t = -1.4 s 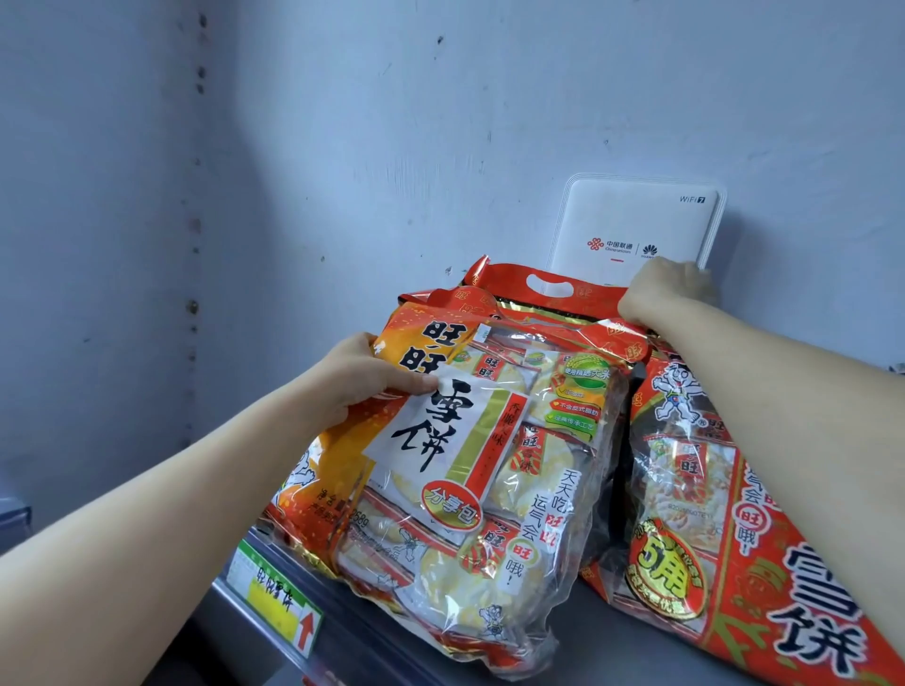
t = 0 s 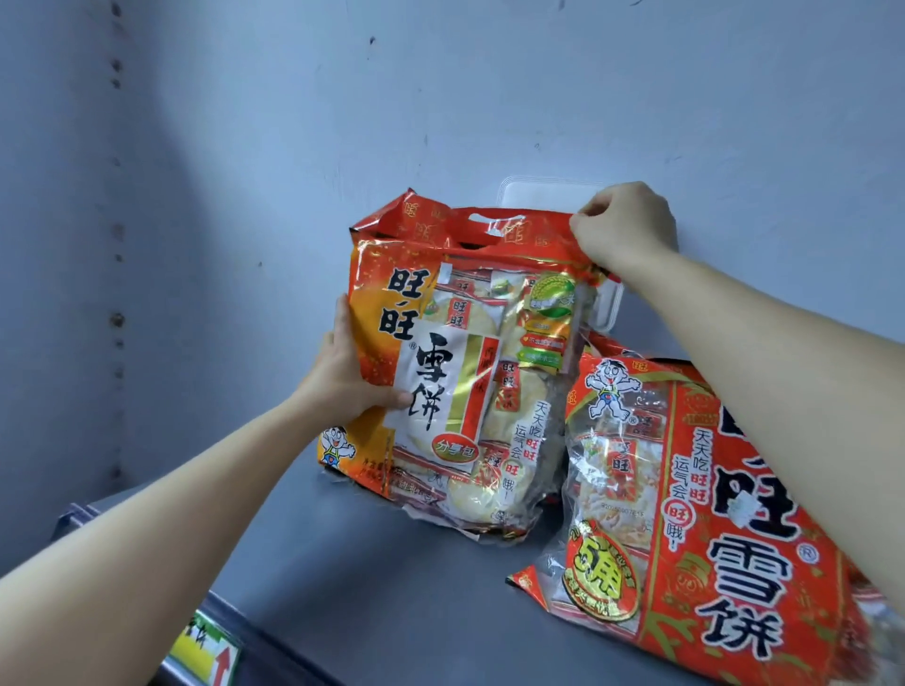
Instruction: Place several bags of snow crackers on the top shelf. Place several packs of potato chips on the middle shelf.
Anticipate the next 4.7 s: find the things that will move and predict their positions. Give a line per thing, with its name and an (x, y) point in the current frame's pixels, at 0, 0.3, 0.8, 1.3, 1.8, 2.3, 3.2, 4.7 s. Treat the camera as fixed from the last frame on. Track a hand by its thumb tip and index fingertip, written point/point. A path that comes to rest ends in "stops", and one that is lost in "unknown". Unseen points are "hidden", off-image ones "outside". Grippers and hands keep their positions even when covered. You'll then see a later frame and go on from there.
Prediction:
orange and red snow cracker bag: (455, 371) (460, 366) (460, 352) (460, 352) (460, 352) (460, 352) hidden hidden
red snow cracker bag: (700, 516) (700, 516) (710, 506) (684, 471) (672, 417) (672, 417) hidden hidden
yellow potato chip pack: hidden hidden hidden hidden (340, 677) (340, 677) (340, 677) (367, 625)
left hand: (415, 398)/(343, 293) (427, 400)/(379, 281) (636, 593)/(585, 400) (602, 566)/(579, 407) outside outside outside outside/(353, 668)
right hand: (579, 216)/(573, 226) (586, 190)/(616, 185) (733, 530)/(666, 397) (693, 512)/(684, 341) outside outside outside outside/(467, 661)

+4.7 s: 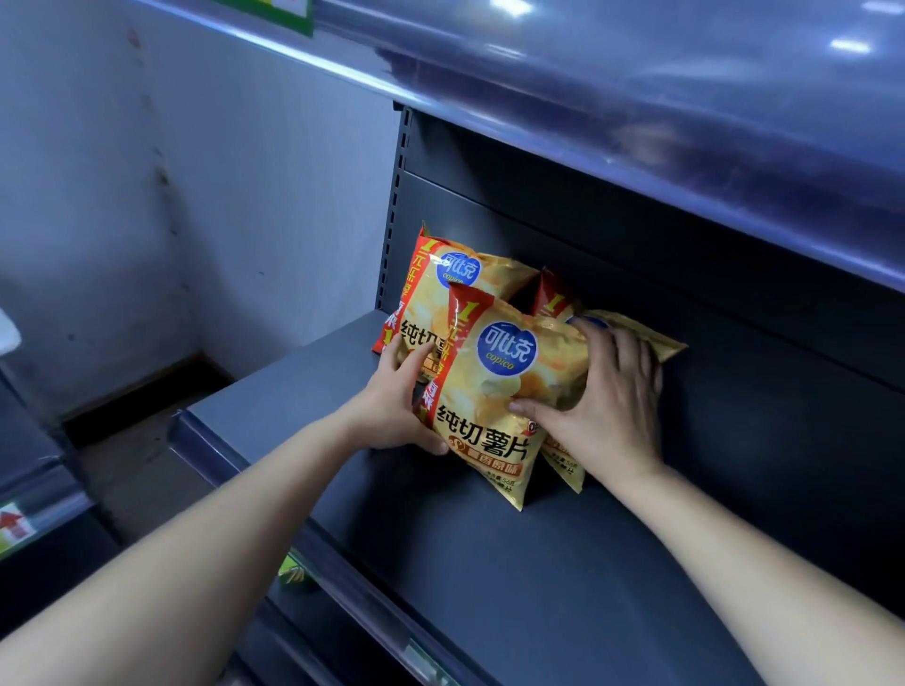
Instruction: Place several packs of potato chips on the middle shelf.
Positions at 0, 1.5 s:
yellow potato chip pack: (594, 382) (598, 403)
yellow potato chip pack: (445, 300) (468, 298)
left hand: (447, 446)/(429, 335) (482, 427)/(442, 325)
right hand: (508, 406)/(575, 326) (550, 446)/(611, 358)

